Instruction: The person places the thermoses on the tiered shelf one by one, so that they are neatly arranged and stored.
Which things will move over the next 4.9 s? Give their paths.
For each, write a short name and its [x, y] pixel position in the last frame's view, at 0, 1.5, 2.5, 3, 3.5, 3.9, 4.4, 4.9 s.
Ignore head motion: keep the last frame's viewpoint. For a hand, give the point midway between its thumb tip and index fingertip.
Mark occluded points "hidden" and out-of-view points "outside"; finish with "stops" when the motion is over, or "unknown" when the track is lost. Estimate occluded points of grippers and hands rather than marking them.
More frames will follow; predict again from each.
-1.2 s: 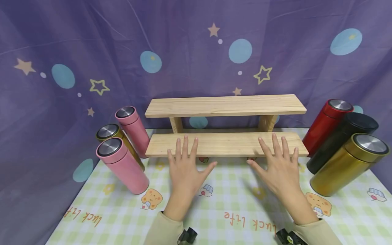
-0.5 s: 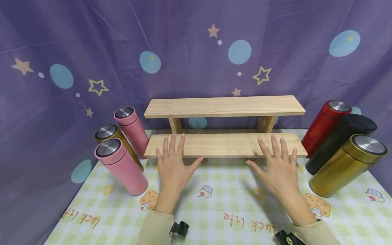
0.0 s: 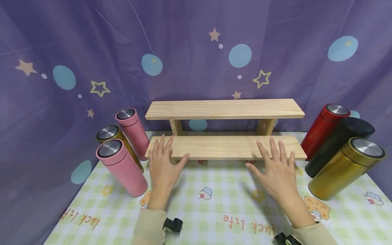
left hand: [176, 145] [158, 148] stops
right hand: [247, 152] [249, 150] [309, 171] [353, 179] [361, 174] [351, 168] [339, 166] [340, 166]

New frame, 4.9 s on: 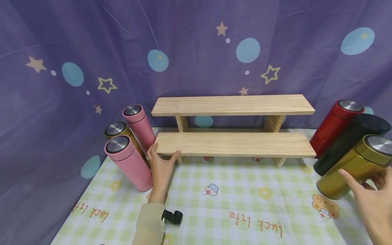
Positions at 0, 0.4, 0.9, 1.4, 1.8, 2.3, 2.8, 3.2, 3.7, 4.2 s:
gold thermos: [355, 167] [358, 160] [350, 144] [332, 128] [315, 115] [302, 99] [292, 83] [284, 70] [281, 68] [281, 67]
right hand: [352, 165] [355, 159] [347, 144] [324, 125] [307, 112] [295, 95] [286, 76] [280, 63] [277, 59] [276, 58]

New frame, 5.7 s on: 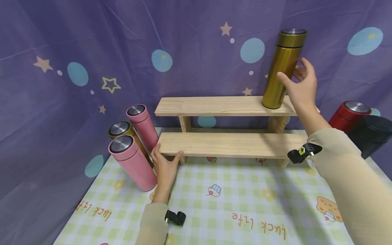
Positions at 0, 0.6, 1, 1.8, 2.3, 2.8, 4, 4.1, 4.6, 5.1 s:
black thermos: [366, 138] [366, 138] [366, 138] [366, 138] [366, 138] [366, 138] [366, 138] [366, 138] [354, 147] [353, 147]
right hand: [286, 65] [296, 83] [305, 108] [327, 147] [356, 161] [372, 163] [349, 154] [346, 154] stops

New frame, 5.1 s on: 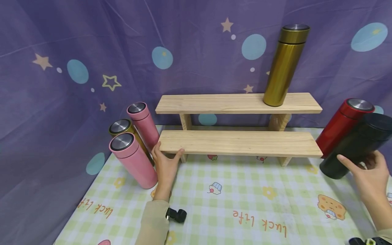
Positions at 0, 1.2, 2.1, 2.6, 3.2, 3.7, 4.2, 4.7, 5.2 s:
black thermos: [356, 145] [358, 139] [346, 135] [329, 134] [313, 130] [300, 125] [289, 122] [279, 118] [274, 111]
right hand: [347, 152] [350, 147] [334, 145] [317, 144] [301, 140] [290, 135] [278, 131] [268, 127] [262, 119]

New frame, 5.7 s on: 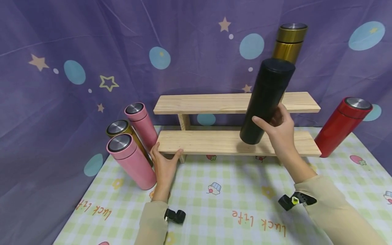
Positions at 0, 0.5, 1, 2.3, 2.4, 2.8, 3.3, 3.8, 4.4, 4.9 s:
black thermos: [266, 101] [261, 90] [258, 81] [247, 65] [246, 65] [246, 64] [245, 65] [244, 65] [241, 64] [241, 64]
right hand: [255, 109] [251, 98] [248, 88] [240, 70] [240, 69] [239, 67] [239, 68] [239, 67] [236, 67] [235, 69]

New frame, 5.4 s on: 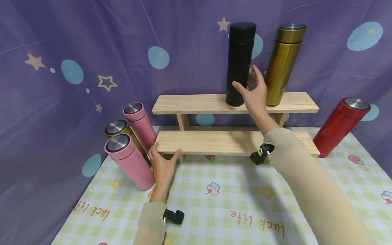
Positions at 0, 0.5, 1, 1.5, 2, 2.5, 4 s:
right hand: [239, 73] [250, 82] [258, 93] [275, 102] [292, 120] [320, 128] [357, 129]

